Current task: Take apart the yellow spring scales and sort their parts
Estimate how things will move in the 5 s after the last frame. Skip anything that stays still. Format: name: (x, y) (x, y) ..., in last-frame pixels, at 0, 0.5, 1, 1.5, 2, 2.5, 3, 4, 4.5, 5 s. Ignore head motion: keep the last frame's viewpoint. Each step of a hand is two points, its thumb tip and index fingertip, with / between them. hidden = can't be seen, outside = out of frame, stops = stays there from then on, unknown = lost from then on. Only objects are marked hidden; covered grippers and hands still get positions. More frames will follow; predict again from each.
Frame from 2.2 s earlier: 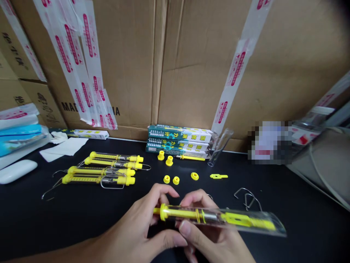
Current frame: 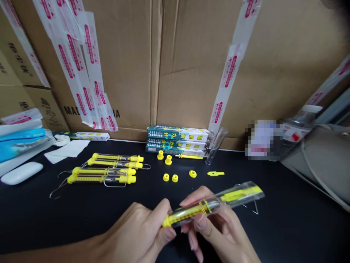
clear plastic tube: (215, 205) (215, 206) (218, 206) (214, 204) (214, 201) (213, 201) (218, 198) (214, 208) (222, 223) (193, 231)
yellow scale rod with spring and tab: (195, 210) (192, 212) (192, 209) (189, 207) (189, 205) (189, 206) (190, 197) (200, 212) (207, 231) (194, 240)
flat yellow end cap: (167, 221) (164, 217) (172, 209) (172, 207) (173, 204) (172, 205) (176, 193) (167, 211) (165, 223) (159, 223)
left hand: (175, 228)/(172, 233) (175, 219)/(175, 236) (168, 213)/(178, 200) (156, 207)/(173, 190) (166, 206)/(176, 199) (172, 214)/(176, 194) (166, 194)/(165, 191) (175, 218)/(171, 222) (175, 225)/(172, 241) (159, 200)/(161, 225)
right hand: (193, 211)/(181, 208) (185, 215)/(184, 212) (194, 194)/(202, 210) (190, 192)/(199, 207) (190, 189)/(199, 206) (190, 189)/(199, 206) (193, 185)/(202, 204) (184, 196)/(194, 212) unknown

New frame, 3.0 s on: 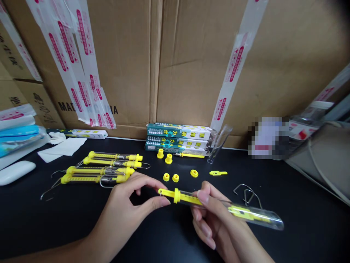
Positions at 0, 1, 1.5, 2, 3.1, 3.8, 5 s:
clear plastic tube: (231, 210) (225, 219) (240, 246) (200, 251) (254, 150) (232, 144) (229, 145)
yellow scale rod with spring and tab: (192, 200) (203, 216) (212, 240) (197, 250) (175, 178) (173, 172) (174, 174)
flat yellow end cap: (177, 196) (167, 215) (165, 230) (158, 229) (160, 197) stops
left hand: (166, 196)/(165, 193) (176, 222)/(171, 227) (177, 235)/(173, 249) (158, 203)/(161, 230) (164, 186)/(164, 197) (164, 183)/(164, 193) (164, 184)/(163, 194)
right hand: (196, 187)/(205, 207) (186, 200)/(197, 216) unknown

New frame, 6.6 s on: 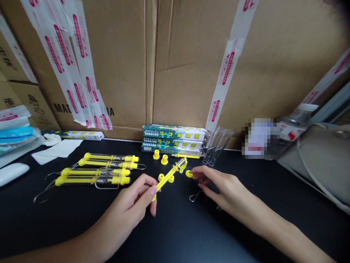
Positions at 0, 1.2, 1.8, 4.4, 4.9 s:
yellow scale rod with spring and tab: (168, 175) (168, 172) (168, 174) (164, 170) (155, 167)
flat yellow end cap: (154, 197) (154, 196) (154, 196) (150, 193) (148, 191)
small metal coil spring: (219, 207) (202, 182) stops
left hand: (158, 185)/(157, 196) (157, 183)/(156, 192) (158, 184)/(157, 193) (154, 180)/(154, 191) (156, 176)/(151, 185)
right hand: (201, 183)/(191, 177) (203, 184)/(200, 181) (204, 184)/(198, 179) unknown

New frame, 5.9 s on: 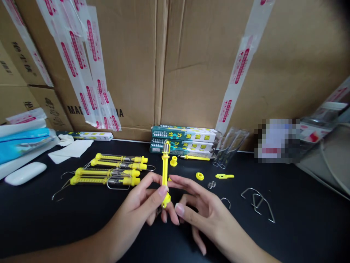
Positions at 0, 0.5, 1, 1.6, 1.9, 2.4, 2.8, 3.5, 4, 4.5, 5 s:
yellow scale rod with spring and tab: (165, 169) (162, 173) (148, 173) (148, 191) (152, 187) (153, 188) (154, 193) (157, 204) (149, 189) (150, 186) (153, 190)
metal wire hook: hidden (168, 210) (173, 207) (175, 203) (170, 221) (167, 226) (168, 217) (177, 229) (164, 226) (178, 218) (186, 203)
flat yellow end cap: (166, 199) (165, 193) (166, 190) (173, 196) (167, 208) (172, 212) (169, 206) (179, 213) (170, 209) (176, 202) (175, 199)
left hand: (171, 185)/(169, 192) (173, 185)/(174, 193) (178, 192)/(168, 188) (171, 188)/(172, 212) (171, 190)/(172, 220) (172, 190)/(165, 223) (180, 260)/(164, 213) (189, 246)/(170, 227) (173, 187)/(171, 204) (173, 182)/(171, 201) (173, 183)/(171, 238)
right hand: (173, 204)/(167, 181) (163, 219)/(161, 185) (172, 212)/(175, 193) (170, 215)/(174, 188) (163, 234)/(162, 204) (169, 233)/(167, 210) (170, 224)/(163, 202) (171, 225)/(173, 216) (178, 205)/(174, 215) (181, 206)/(180, 223) (190, 205)/(176, 202)

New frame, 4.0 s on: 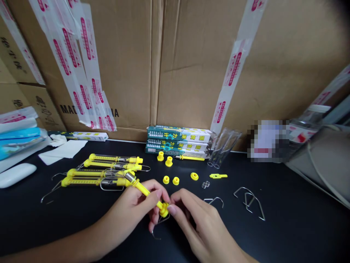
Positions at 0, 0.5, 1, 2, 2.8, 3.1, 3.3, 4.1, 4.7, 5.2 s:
yellow scale rod with spring and tab: (143, 190) (144, 187) (147, 191) (165, 209) (167, 215) (168, 214) (170, 212) (171, 214) stops
metal wire hook: (157, 226) (172, 218) (179, 203) (174, 213) (176, 225) (174, 223) (174, 222) (179, 222) stops
flat yellow end cap: (164, 210) (170, 203) (168, 199) hidden hidden hidden hidden hidden hidden hidden
left hand: (167, 188)/(165, 205) (167, 183)/(165, 201) (167, 183)/(164, 239) (153, 208)/(160, 220) (173, 239)/(157, 219) (179, 245)/(155, 217) (179, 238)/(157, 216) (169, 220)/(157, 224) (169, 220)/(158, 222) (173, 227)/(158, 222)
right hand: (171, 205)/(168, 216) (174, 206)/(173, 223) (183, 205)/(169, 202) (172, 207)/(174, 214) (171, 206)/(175, 216) (168, 202)/(173, 212) (169, 199)/(174, 208) (168, 198)/(174, 210) (168, 198)/(174, 211) (167, 199)/(171, 214)

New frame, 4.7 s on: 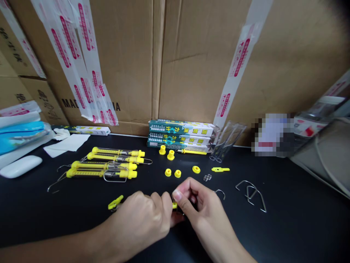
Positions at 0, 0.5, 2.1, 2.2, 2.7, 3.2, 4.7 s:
yellow scale rod with spring and tab: (174, 206) (173, 206) (172, 225) (172, 227) (152, 195) (180, 203) (232, 160)
metal wire hook: (181, 211) (183, 212) (212, 191) (213, 192) (215, 192) (218, 192) (218, 192)
left hand: (171, 210)/(160, 212) (174, 216)/(159, 211) (187, 231)/(158, 226) (188, 233)/(159, 226) (180, 242)/(171, 249) unknown
right hand: (169, 189)/(176, 201) (169, 190)/(173, 204) (208, 185)/(209, 190) (208, 187)/(208, 191) (188, 179)/(174, 196) (178, 179)/(167, 194) (224, 160)/(219, 156)

